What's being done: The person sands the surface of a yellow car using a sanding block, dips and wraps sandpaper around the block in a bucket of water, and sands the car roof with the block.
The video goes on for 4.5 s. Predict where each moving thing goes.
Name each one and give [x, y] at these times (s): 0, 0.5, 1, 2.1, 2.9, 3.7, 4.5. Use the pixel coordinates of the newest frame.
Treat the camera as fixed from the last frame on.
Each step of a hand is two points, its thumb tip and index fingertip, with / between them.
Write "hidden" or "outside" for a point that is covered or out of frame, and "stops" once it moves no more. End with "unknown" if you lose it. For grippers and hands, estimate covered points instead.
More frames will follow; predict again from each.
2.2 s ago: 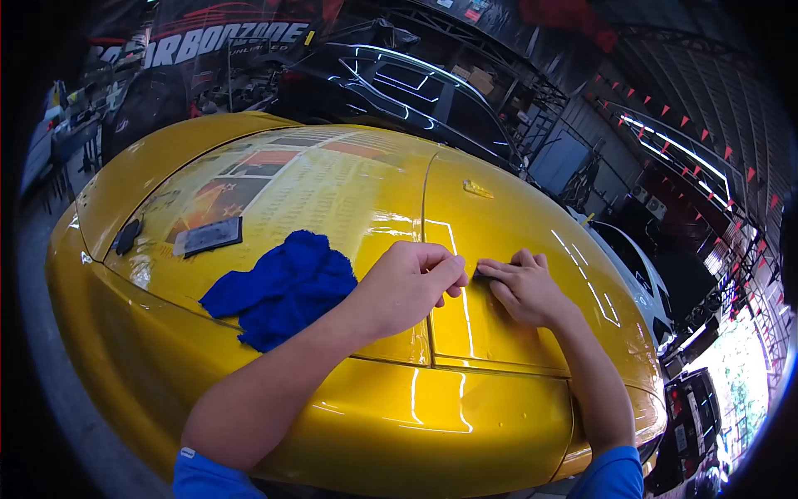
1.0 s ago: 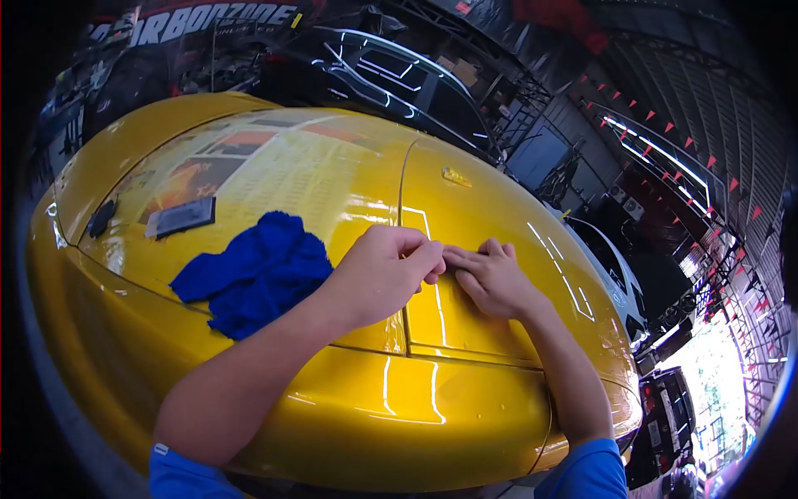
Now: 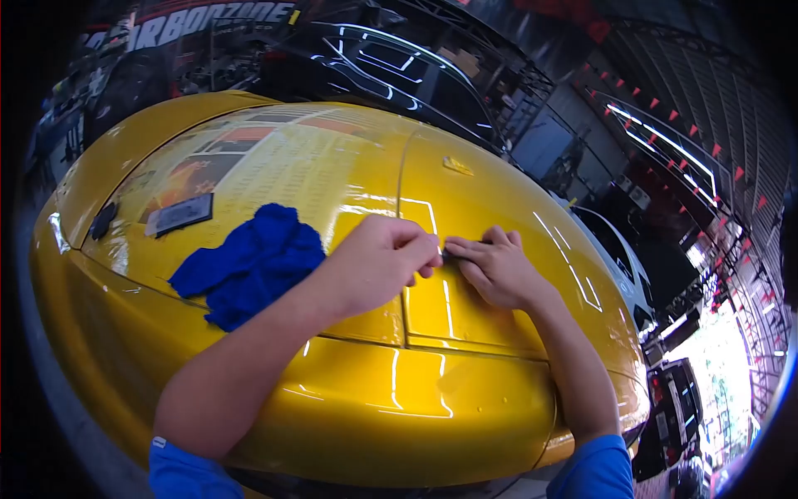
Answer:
black sandpaper-wrapped sanding block: [451, 256] [463, 275] [466, 270] [461, 254] [461, 255] [458, 267] [453, 260]
right hand: [471, 272]/[454, 254] [480, 287]/[464, 267] [481, 276]/[466, 258] [471, 261]/[459, 244] [476, 263]/[463, 245] [474, 280]/[459, 259] [470, 275]/[454, 256]

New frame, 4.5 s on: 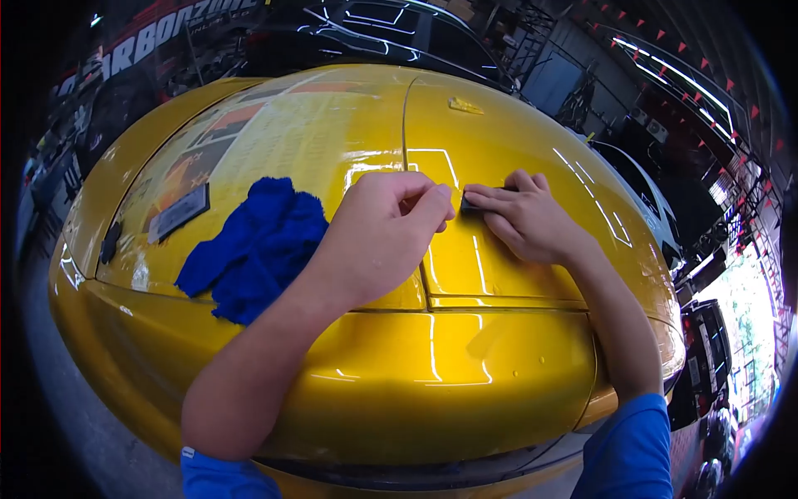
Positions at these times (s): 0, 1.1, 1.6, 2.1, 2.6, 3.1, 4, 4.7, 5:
black sandpaper-wrapped sanding block: [471, 206] [473, 202] [477, 204] [483, 213] [486, 215] [467, 204] [479, 212] [483, 209] [480, 201]
left hand: [447, 195]/[444, 221] [460, 198]/[459, 227] [451, 199]/[451, 223] [451, 195]/[453, 221] [442, 179]/[446, 208] [457, 195]/[454, 222] [456, 198]/[453, 227] [457, 199]/[455, 227] [448, 193]/[447, 222]

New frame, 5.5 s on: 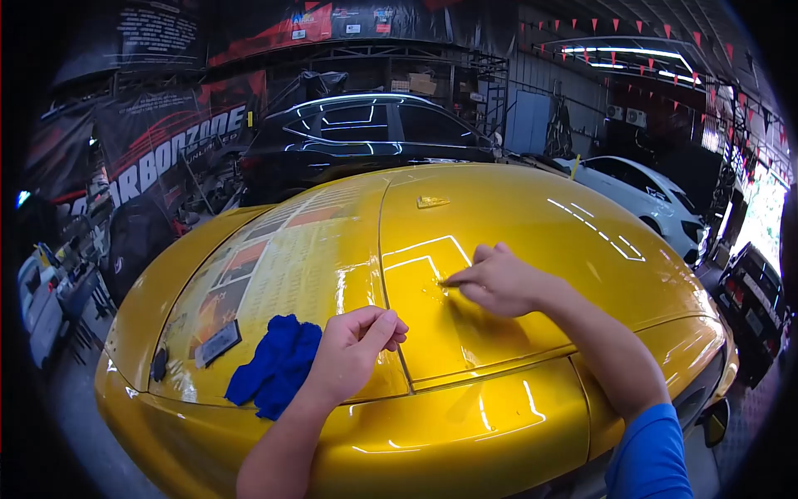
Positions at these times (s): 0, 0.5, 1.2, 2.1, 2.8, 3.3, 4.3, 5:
black sandpaper-wrapped sanding block: [451, 283] [484, 291] [484, 412] [466, 405] [453, 416] [448, 414] [451, 428] [446, 419]
left hand: [393, 316]/[403, 331] [404, 320]/[406, 305] [390, 309]/[406, 325] [326, 274]/[348, 295] [331, 278]/[350, 298] stops
right hand: [465, 291]/[459, 288] [497, 271]/[457, 266] [496, 440]/[480, 413] [476, 427]/[467, 402] [461, 434]/[457, 407] [457, 435]/[451, 409] [461, 453]/[451, 425] [456, 441]/[448, 411]

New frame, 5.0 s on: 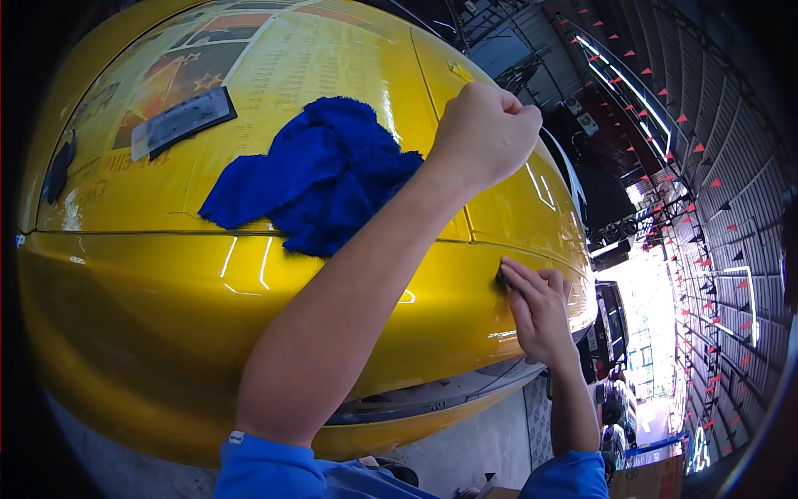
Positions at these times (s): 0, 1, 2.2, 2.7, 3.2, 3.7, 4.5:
black sandpaper-wrapped sanding block: [504, 277] [507, 286] [510, 270] [517, 271] [514, 278] [541, 413] [533, 433]
left hand: [534, 114]/[522, 141] [528, 112]/[517, 136] [529, 96]/[520, 124] [528, 104]/[519, 128] [528, 113]/[518, 135] [541, 169]/[523, 186] [538, 223]/[528, 221]
right hand: [514, 298]/[507, 270] [517, 307]/[512, 277] [517, 290]/[512, 263] [523, 293]/[519, 268] [523, 298]/[517, 271] [557, 411]/[543, 391] [537, 431]/[531, 419]

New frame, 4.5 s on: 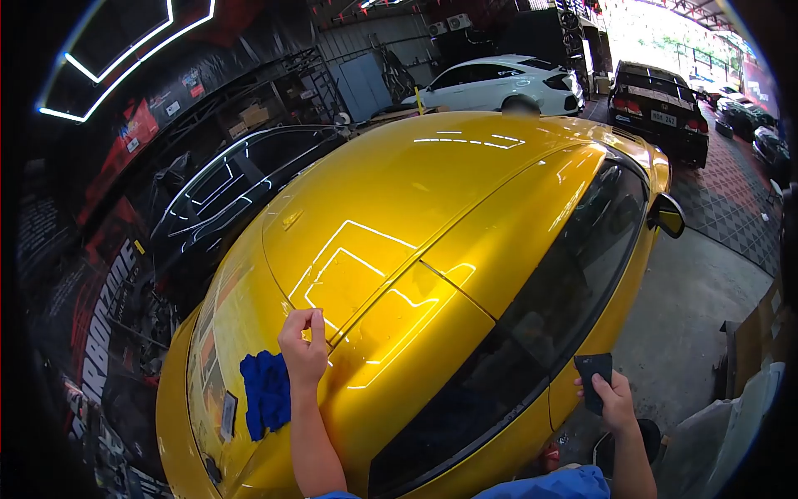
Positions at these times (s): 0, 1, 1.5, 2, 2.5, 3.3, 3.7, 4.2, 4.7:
black sandpaper-wrapped sanding block: [595, 380] [424, 282] [416, 282] [415, 287] [413, 288] [420, 282] [430, 294] [425, 302] [414, 294]
left hand: [316, 314]/[318, 316] [325, 320]/[323, 320] [324, 321]/[322, 321] stops
right hand: [594, 377]/[582, 368] [435, 288]/[423, 275] [430, 289]/[414, 273] [430, 292]/[413, 277] [426, 295]/[414, 280] [433, 290]/[422, 274] [444, 300]/[428, 284] [436, 305]/[417, 290] [424, 298]/[411, 283]

